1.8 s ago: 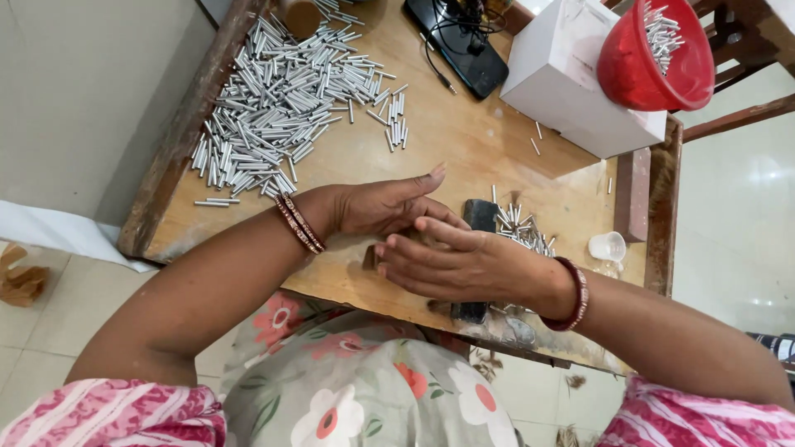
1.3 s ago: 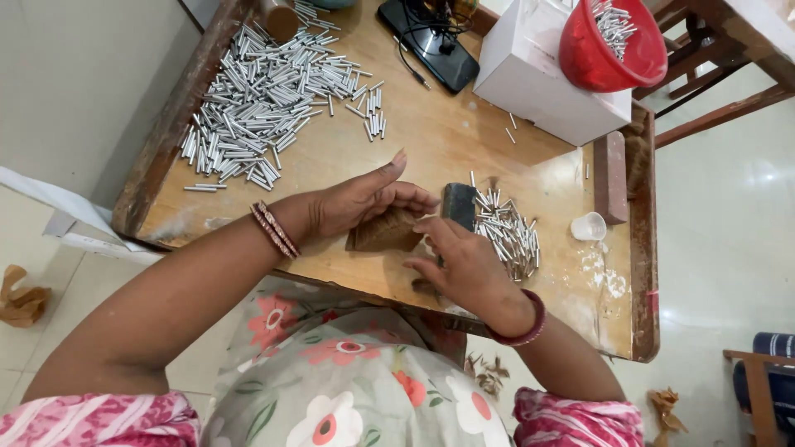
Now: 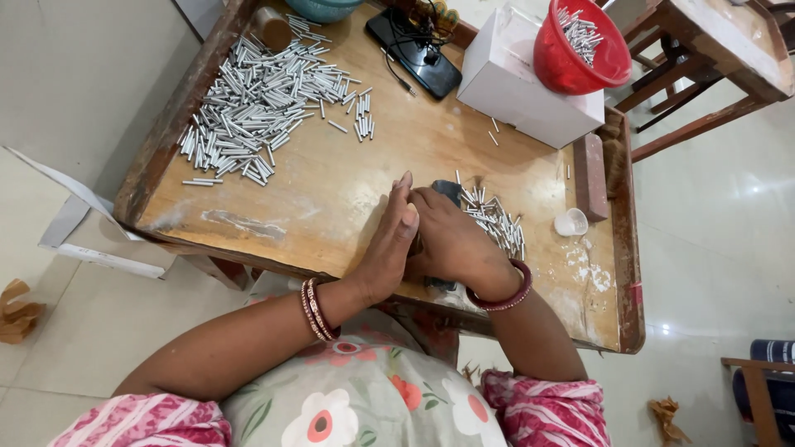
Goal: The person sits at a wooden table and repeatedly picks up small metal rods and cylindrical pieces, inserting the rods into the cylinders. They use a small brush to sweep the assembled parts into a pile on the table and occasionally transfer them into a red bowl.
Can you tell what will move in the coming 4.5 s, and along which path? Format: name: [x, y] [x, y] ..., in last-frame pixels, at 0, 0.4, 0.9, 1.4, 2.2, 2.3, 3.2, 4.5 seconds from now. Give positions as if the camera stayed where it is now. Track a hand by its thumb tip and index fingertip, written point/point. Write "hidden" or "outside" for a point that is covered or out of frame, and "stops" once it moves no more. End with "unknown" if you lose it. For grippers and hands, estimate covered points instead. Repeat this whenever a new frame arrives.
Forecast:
bundle of brown bristles: [414, 242] [401, 238] [408, 237] [406, 230] [415, 221] [416, 223] [426, 242] [427, 238]
left hand: [408, 214]/[403, 177] [396, 213]/[398, 177] [394, 251]/[406, 216] [401, 259]/[408, 193] [416, 249]/[414, 163] [417, 256]/[414, 169] [440, 191]/[433, 163] [424, 215]/[430, 194]
right hand: [409, 261]/[402, 196] [406, 255]/[404, 220] [418, 252]/[406, 225] [456, 197]/[463, 171] [432, 201]/[422, 181] [432, 208]/[423, 191] [458, 242]/[466, 207] [445, 217]/[443, 198]

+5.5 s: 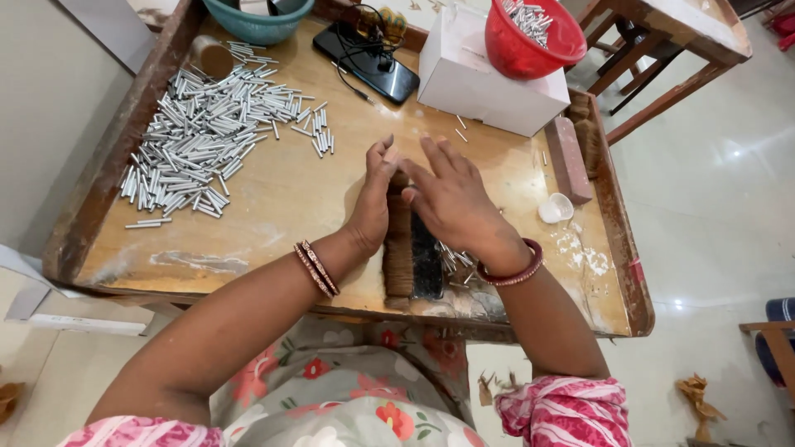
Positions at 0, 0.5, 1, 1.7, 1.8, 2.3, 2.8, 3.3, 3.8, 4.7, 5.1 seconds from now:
bundle of brown bristles: [397, 242] [398, 221] [396, 229] [385, 236] stops
left hand: [391, 158]/[396, 138] [386, 176]/[398, 163] [375, 183]/[395, 169] [349, 250]/[372, 214] [350, 243]/[378, 210] [341, 235]/[333, 198] [331, 229]/[314, 201] [331, 228]/[321, 207] [334, 230]/[326, 211] [362, 261]/[355, 230] [409, 309]/[384, 237]
right hand: [413, 197]/[406, 162] [394, 264]/[398, 213] [406, 251]/[404, 208] [391, 302]/[397, 260] [388, 304]/[393, 260] [487, 280]/[502, 244] [581, 271]/[592, 256] [575, 261]/[584, 252] [581, 238]/[576, 243] [418, 293]/[404, 283] [419, 306]/[422, 291]

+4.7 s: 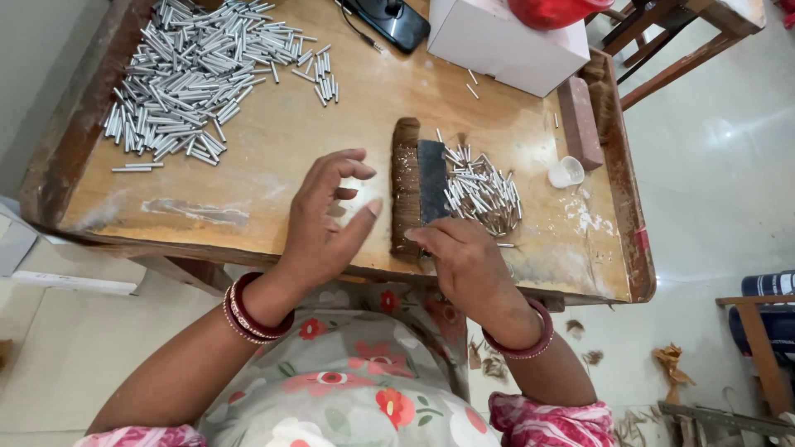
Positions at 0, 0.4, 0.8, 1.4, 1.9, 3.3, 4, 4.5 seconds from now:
left hand: [376, 209]/[370, 176] [424, 261]/[401, 185] [370, 225]/[344, 176] [388, 262]/[385, 252] [422, 269]/[413, 274] [258, 133]/[252, 125] [222, 110]/[223, 112] [413, 239]/[423, 231]
right hand: [432, 245]/[418, 234] [432, 260]/[435, 244] [407, 257]/[409, 249] [405, 251]/[408, 249] [437, 275]/[446, 270] [497, 258]/[495, 253] [485, 251]/[484, 252] [467, 267]/[462, 263]

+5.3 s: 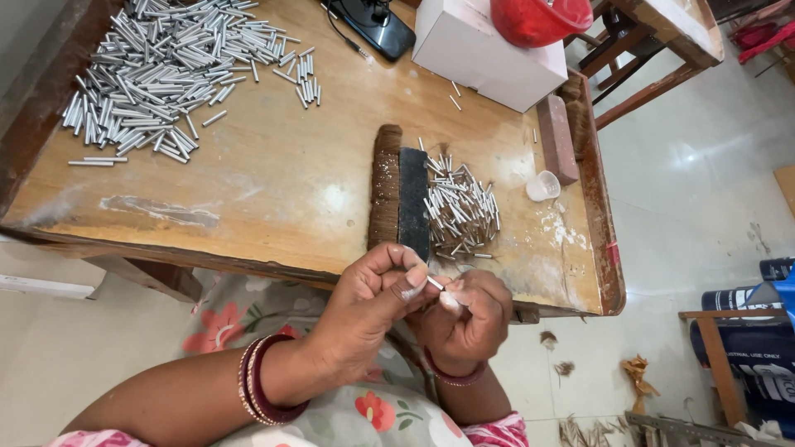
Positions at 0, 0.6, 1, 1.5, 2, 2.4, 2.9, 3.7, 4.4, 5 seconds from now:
left hand: [414, 271]/[417, 272] [421, 282]/[424, 280] [418, 282]/[423, 281] [420, 285]/[420, 290] [413, 286]/[422, 286] [395, 244]/[386, 188] [386, 265]/[369, 194] [381, 273]/[373, 269] [419, 293]/[409, 295] [412, 282]/[401, 293]
right hand: [448, 288]/[460, 285] [439, 300]/[460, 287] [432, 290]/[445, 284] [438, 290]/[448, 290] [430, 289]/[444, 295] [472, 237]/[482, 230] [405, 277]/[416, 266] [399, 264]/[402, 259] [438, 291]/[430, 288] [413, 286]/[421, 281]

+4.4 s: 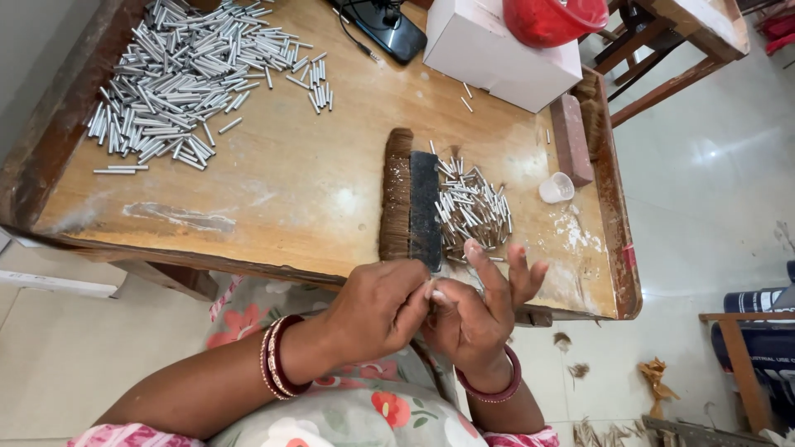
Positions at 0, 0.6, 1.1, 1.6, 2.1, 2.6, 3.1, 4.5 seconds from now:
small silver metal tube: hidden hidden hidden [441, 259] [446, 276] [448, 281] [449, 289] hidden
left hand: [428, 288]/[418, 290] [420, 277]/[409, 288] [219, 115]/[219, 102] [429, 252]/[431, 249] [429, 261]/[432, 265] [431, 275]/[434, 269] [435, 283]/[436, 285] [358, 244]/[353, 205]
right hand: [447, 286]/[439, 283] [422, 281]/[430, 276] [461, 267]/[464, 262] [458, 281]/[454, 274] [466, 289]/[474, 283] [451, 291]/[473, 287] [449, 287]/[460, 283] [389, 258]/[394, 259]

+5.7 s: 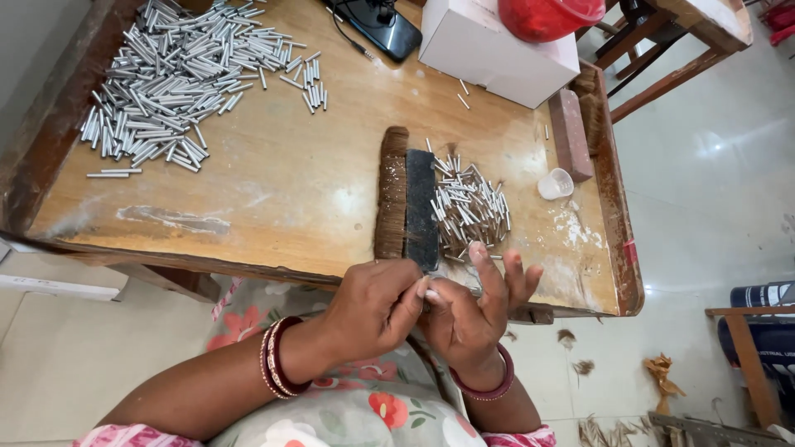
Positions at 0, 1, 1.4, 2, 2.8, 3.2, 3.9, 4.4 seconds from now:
small silver metal tube: hidden hidden hidden [455, 274] [455, 286] [454, 291] [445, 294] hidden
left hand: [425, 285]/[411, 292] [267, 123]/[268, 111] [250, 99]/[242, 77] [439, 263]/[443, 265] [438, 279]/[441, 279] [439, 287]/[439, 288] [434, 290]/[434, 292] [406, 270]/[400, 191]
right hand: [441, 287]/[433, 283] [471, 275]/[471, 268] [476, 276]/[478, 266] [478, 291]/[475, 281] [458, 294]/[478, 288] [458, 289]/[468, 287] [454, 289]/[458, 293] [429, 269]/[435, 252]

